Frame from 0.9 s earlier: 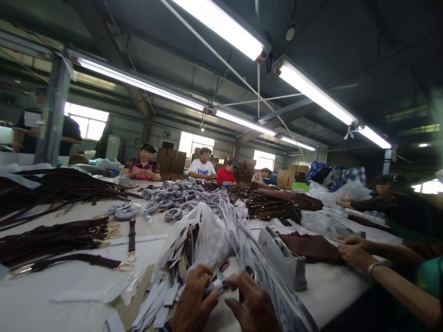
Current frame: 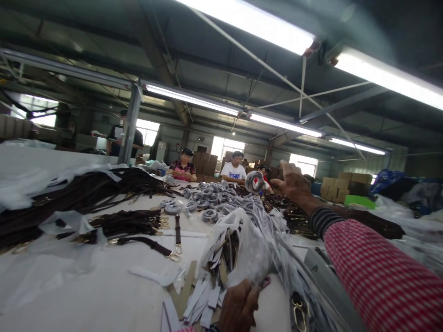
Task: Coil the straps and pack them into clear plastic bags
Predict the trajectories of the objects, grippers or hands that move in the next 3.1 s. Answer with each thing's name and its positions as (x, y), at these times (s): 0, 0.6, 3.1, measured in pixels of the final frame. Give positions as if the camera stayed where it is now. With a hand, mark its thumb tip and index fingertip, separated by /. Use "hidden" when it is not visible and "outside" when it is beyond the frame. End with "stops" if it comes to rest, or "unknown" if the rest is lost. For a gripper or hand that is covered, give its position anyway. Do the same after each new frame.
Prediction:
left hand: (258, 288)/(254, 307) (271, 327)/outside (279, 326)/(277, 319)

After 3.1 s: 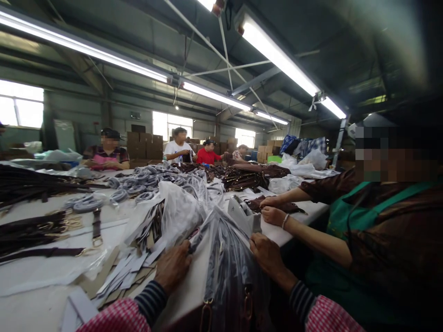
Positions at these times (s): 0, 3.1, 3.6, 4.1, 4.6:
dark strap in clear plastic sleeve: hidden hidden outside (281, 317) (300, 274)
plastic-sleeved strap with gold clasp: (197, 238) (194, 288) stops
left hand: (193, 256)/(195, 252) outside outside (267, 297)/(242, 297) (294, 264)/(267, 275)

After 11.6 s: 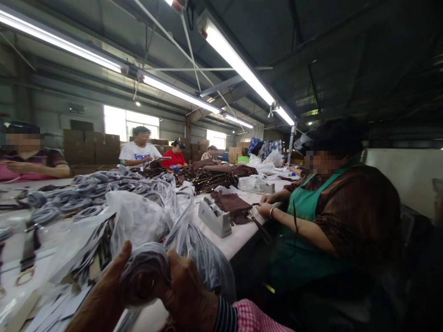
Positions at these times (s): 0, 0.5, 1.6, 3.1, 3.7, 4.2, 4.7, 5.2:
dark strap in clear plastic sleeve: (145, 274) (145, 267) (132, 302) (120, 233) (83, 210) (77, 207) (81, 236) (85, 271)
paper band strip: hidden hidden hidden hidden (108, 268) (110, 261) (110, 293) (141, 264)
left hand: (140, 242)/(151, 251) (150, 276)/(150, 274) (129, 310)/(138, 309) (129, 224)/(128, 233) (93, 196)/(95, 208) (89, 194)/(86, 209) unknown
right hand: (144, 280)/(157, 272) (157, 263)/(158, 263) (145, 302)/(132, 300) (205, 230)/(204, 232) (103, 276)/(99, 273) (111, 252)/(111, 260) (109, 295)/(117, 293) (150, 274)/(147, 286)

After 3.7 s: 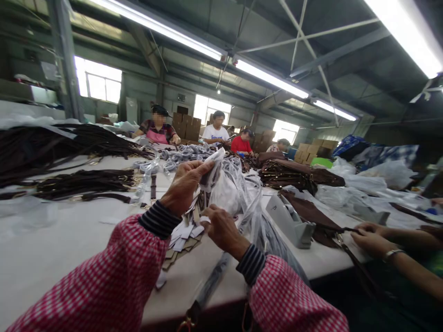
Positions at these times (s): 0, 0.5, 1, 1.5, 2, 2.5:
dark strap in clear plastic sleeve: (211, 172) (203, 167) (203, 190) (202, 217) (227, 241) (242, 258)
paper band strip: (205, 219) (206, 215) (207, 240) (241, 235) (240, 264) (256, 277)
left hand: (221, 162)/(216, 172) (212, 160)/(206, 171) unknown
right hand: (202, 224)/(199, 220) (207, 208)/(206, 214) (206, 240)/(211, 242) (248, 249)/(247, 259) outside (275, 315)/(270, 328)

